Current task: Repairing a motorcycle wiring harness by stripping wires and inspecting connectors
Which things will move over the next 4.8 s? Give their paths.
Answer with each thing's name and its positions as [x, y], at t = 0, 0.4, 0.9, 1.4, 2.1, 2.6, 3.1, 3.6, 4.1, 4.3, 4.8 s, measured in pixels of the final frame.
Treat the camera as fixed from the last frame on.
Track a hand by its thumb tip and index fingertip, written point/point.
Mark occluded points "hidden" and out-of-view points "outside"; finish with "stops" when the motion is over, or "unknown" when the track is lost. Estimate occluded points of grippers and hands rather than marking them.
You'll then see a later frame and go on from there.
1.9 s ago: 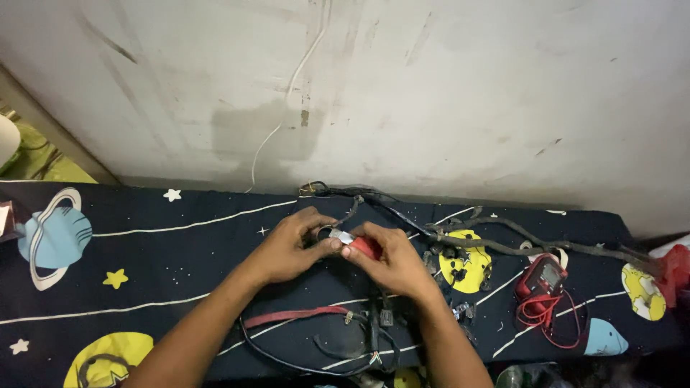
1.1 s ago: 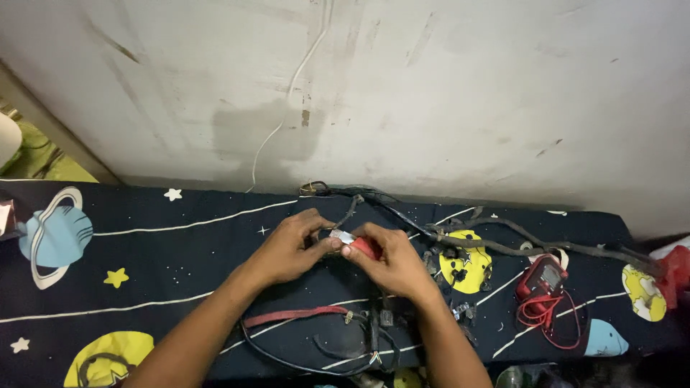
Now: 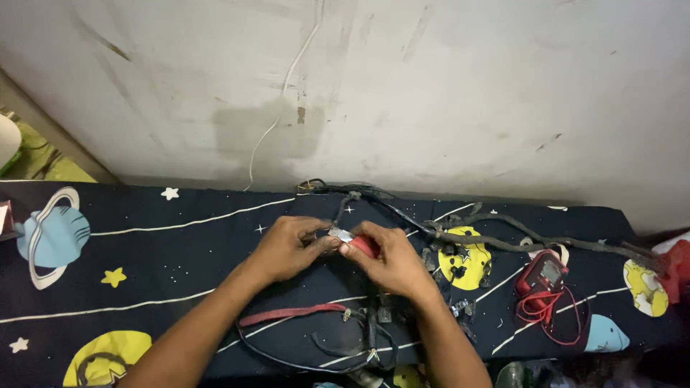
red utility knife: [361, 244] [361, 242] [363, 241] [367, 234] [374, 234] [374, 235] [370, 242] [377, 234] [372, 240] stops
left hand: [335, 240]/[338, 227] [334, 237]/[335, 227] [334, 232]/[334, 226] [328, 228]/[336, 223] [328, 226]/[338, 226] [329, 228]/[335, 237] [337, 243]/[341, 249] [335, 236]/[339, 233] stops
right hand: [348, 252]/[351, 246] [346, 251]/[350, 245] [347, 247]/[351, 241] [352, 239]/[360, 236] [346, 233]/[357, 232] [348, 234]/[364, 238] [341, 247]/[365, 248] [347, 230]/[366, 230] [343, 235]/[345, 221] [340, 237]/[343, 226] [341, 234]/[358, 244]

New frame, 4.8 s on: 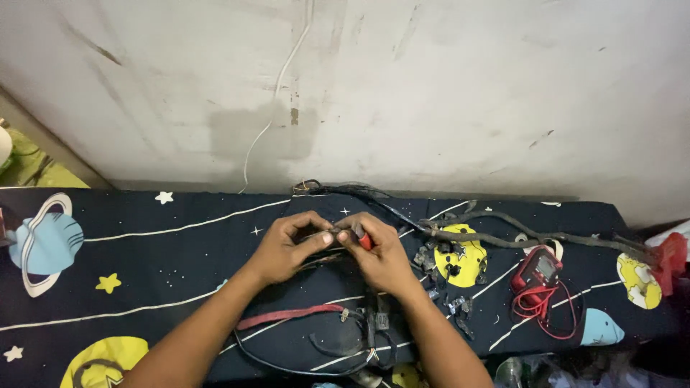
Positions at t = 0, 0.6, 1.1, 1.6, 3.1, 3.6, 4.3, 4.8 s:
left hand: [332, 236]/[332, 232] [326, 228]/[331, 232] [327, 233]/[332, 240] [331, 232]/[335, 239] [334, 238]/[333, 244] [337, 236]/[336, 231] [330, 235]/[332, 228] [321, 223]/[327, 215]
right hand: [336, 234]/[353, 243] [338, 234]/[342, 227] [330, 240]/[335, 228] [332, 237]/[335, 227] [347, 234]/[356, 218] [348, 234]/[355, 218] [339, 235]/[347, 217] [337, 243]/[362, 221]

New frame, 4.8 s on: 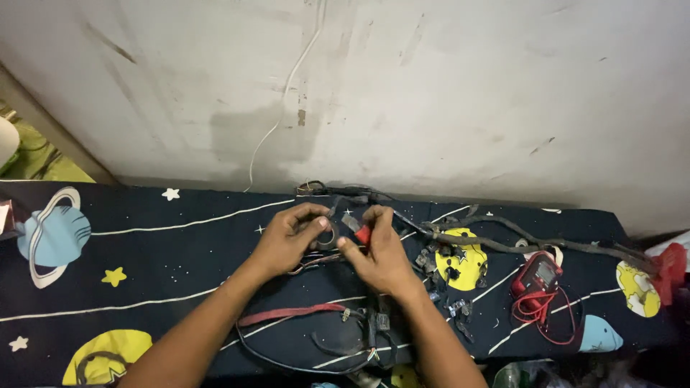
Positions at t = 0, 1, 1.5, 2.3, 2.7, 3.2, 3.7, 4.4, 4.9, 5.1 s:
left hand: [325, 222]/[332, 215] [324, 227]/[325, 219] [323, 226]/[326, 216] [325, 233]/[329, 223] [321, 235]/[328, 229] [325, 243]/[326, 230] [326, 239]/[327, 227] stops
right hand: [341, 243]/[366, 221] [346, 235]/[340, 219] [348, 238]/[341, 222] [341, 242]/[342, 228] stops

